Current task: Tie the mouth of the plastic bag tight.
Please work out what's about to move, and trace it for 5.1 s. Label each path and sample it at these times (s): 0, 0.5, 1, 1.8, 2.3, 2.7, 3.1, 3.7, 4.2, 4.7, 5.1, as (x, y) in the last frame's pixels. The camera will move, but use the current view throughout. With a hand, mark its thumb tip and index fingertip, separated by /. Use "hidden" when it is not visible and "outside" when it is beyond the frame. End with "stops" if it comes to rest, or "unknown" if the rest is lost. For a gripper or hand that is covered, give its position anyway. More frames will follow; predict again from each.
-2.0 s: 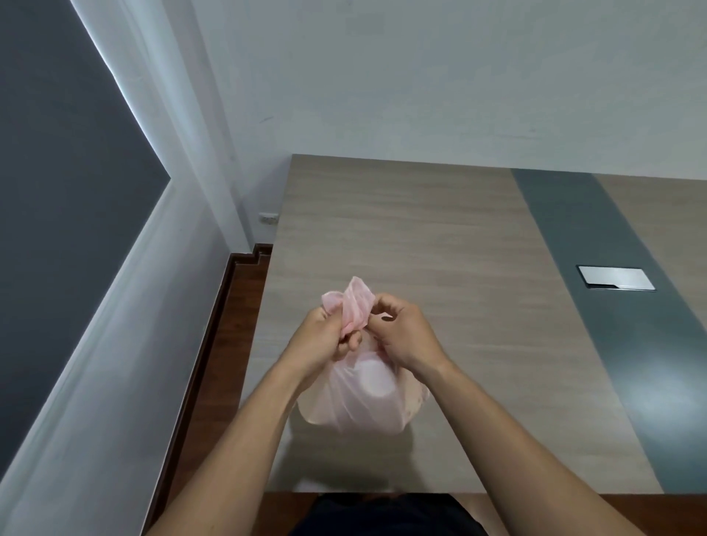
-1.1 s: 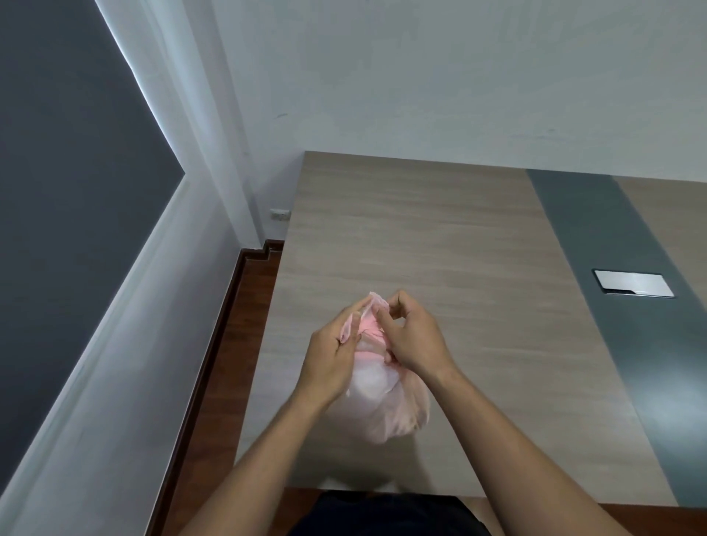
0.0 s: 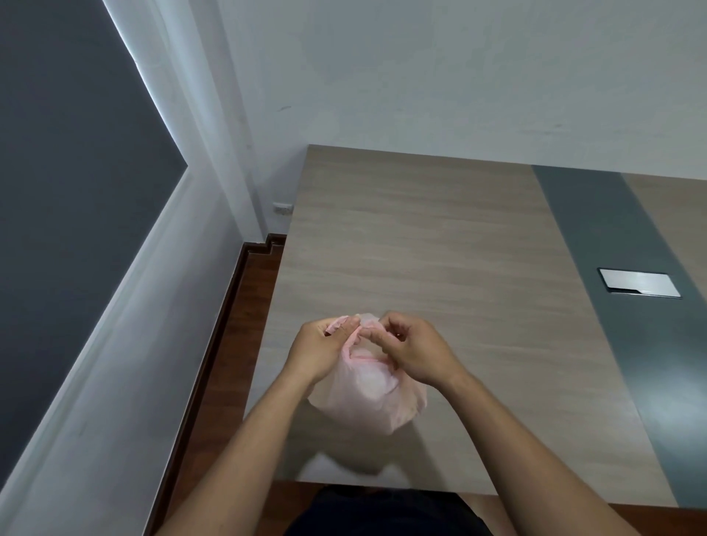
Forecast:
pink plastic bag with cups inside: (368, 385) (364, 353) (378, 345) (374, 356) (372, 379) (362, 377) (373, 379) (349, 371) (358, 384) (353, 378) (354, 368)
left hand: (356, 315)/(362, 330) (332, 315)/(336, 320) (346, 292)/(350, 310) (372, 314)/(374, 313) (372, 313)/(368, 304) (360, 316)/(354, 323) (368, 329)/(365, 329) (359, 325)/(360, 323) (357, 323)/(360, 320) (351, 325)/(352, 326) (334, 333)/(333, 342)
right hand: (364, 329)/(379, 345) (411, 306)/(410, 330) (410, 279)/(401, 311) (394, 298)/(392, 281) (370, 316)/(364, 312) (368, 325)/(370, 315) (376, 315)/(390, 320) (360, 344)/(362, 339) (365, 350)/(361, 346) (365, 327)/(366, 332) (376, 339)/(375, 347)

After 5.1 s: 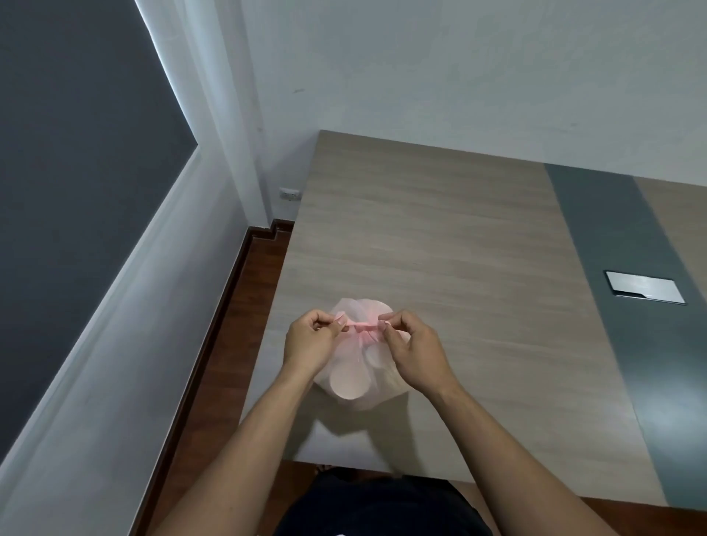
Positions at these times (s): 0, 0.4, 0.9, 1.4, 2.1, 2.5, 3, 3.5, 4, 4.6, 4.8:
pink plastic bag with cups inside: (361, 354) (348, 361) (346, 394) outside outside outside outside outside outside outside outside
left hand: (343, 318)/(342, 326) (337, 343)/(336, 319) (359, 422)/(348, 416) outside outside outside outside outside outside outside outside
right hand: (385, 326)/(383, 334) (380, 330)/(385, 345) (378, 397)/(377, 411) outside outside outside outside outside outside outside outside

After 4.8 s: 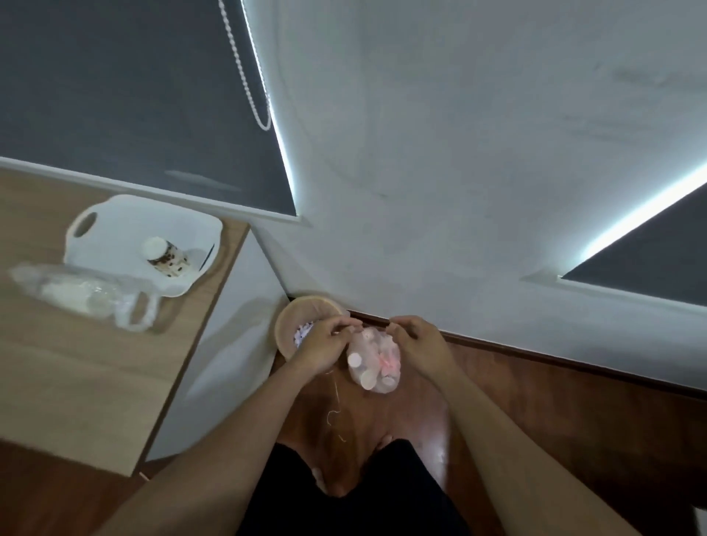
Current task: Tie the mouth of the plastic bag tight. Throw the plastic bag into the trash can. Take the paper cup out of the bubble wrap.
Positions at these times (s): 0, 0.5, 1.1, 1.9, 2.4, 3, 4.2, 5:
clear plastic wrap sleeve: (88, 296) (88, 296) (88, 296) (88, 296) (88, 296) (100, 300) (29, 287) (50, 283)
stack of patterned paper cups: (94, 298) (94, 298) (94, 298) (94, 298) (94, 298) (87, 298) outside (6, 278)
left hand: (350, 330)/(361, 327) (286, 326)/(299, 321) (58, 388)/(80, 377) outside outside (29, 304)/(40, 262) outside outside
right hand: (393, 326)/(389, 324) (348, 305)/(342, 306) (166, 326)/(161, 329) (96, 312)/(99, 312) (109, 285)/(109, 303) (86, 302)/(79, 308) outside (11, 285)/outside

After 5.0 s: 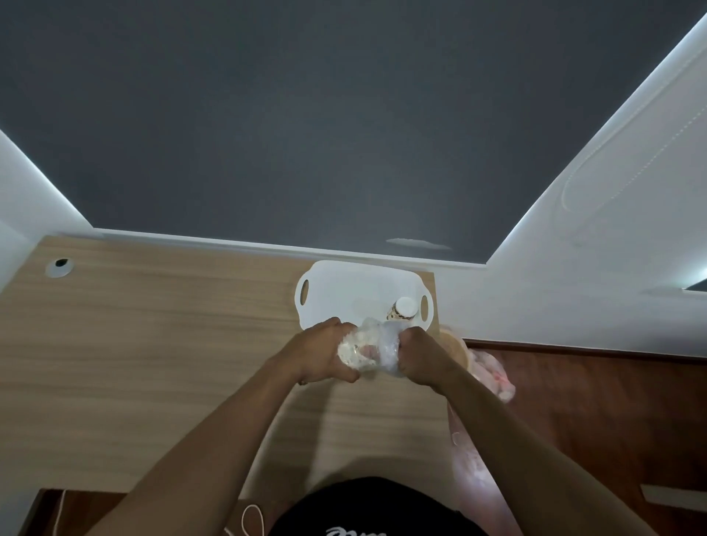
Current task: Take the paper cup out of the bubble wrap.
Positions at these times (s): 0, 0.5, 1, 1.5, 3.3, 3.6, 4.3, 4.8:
clear plastic wrap sleeve: (367, 348) (323, 346) (342, 312) (371, 301) (385, 327) (383, 344) (375, 339) (377, 336)
stack of patterned paper cups: (359, 349) (403, 326) (392, 326) (407, 330) (410, 296) stops
stack of patterned paper cups: hidden (281, 368) (338, 366) (367, 352) (362, 334) (367, 347) (362, 343) (372, 338)
left hand: (355, 377)/(357, 344) (319, 371)/(303, 340) (366, 332)/(357, 328) (396, 316)/(374, 313) (373, 359)/(365, 328) (375, 370)/(378, 327) (357, 366)/(355, 338) (347, 361)/(335, 341)
right hand: (406, 353)/(405, 358) (412, 327)/(414, 333) (413, 329)/(407, 326) (421, 318)/(413, 305) (416, 328)/(418, 336) (419, 347)/(415, 338) (419, 351)/(414, 355) (429, 356)/(424, 352)

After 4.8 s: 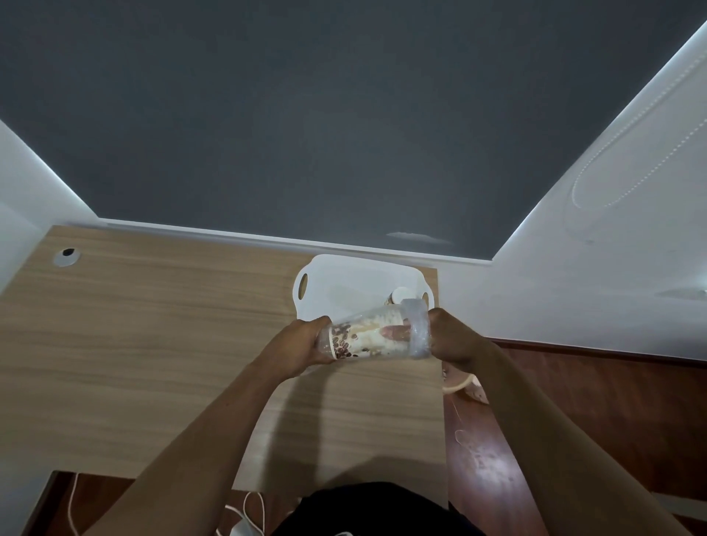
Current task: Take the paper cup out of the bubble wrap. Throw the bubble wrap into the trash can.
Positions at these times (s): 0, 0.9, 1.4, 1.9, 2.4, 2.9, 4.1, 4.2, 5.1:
clear plastic wrap sleeve: (373, 334) (330, 281) (364, 272) (363, 275) (346, 299) (345, 297) (485, 360) (498, 360) (485, 361)
stack of patterned paper cups: (368, 336) (381, 308) (400, 313) (417, 289) (404, 297) stops
left hand: (337, 360)/(326, 340) (344, 315)/(353, 303) (370, 306)/(381, 296) (360, 289)/(346, 277) (329, 298)/(330, 301) (329, 298)/(332, 303) (454, 350)/(457, 345) (470, 352)/(468, 341) (485, 360)/(474, 352)
right hand: (425, 356)/(420, 352) (403, 312)/(400, 328) (383, 337)/(407, 291) (397, 297)/(420, 278) (396, 301)/(412, 287) (407, 276)/(409, 285) (500, 351)/(495, 349) (513, 355)/(508, 351) (498, 367)/(493, 369)

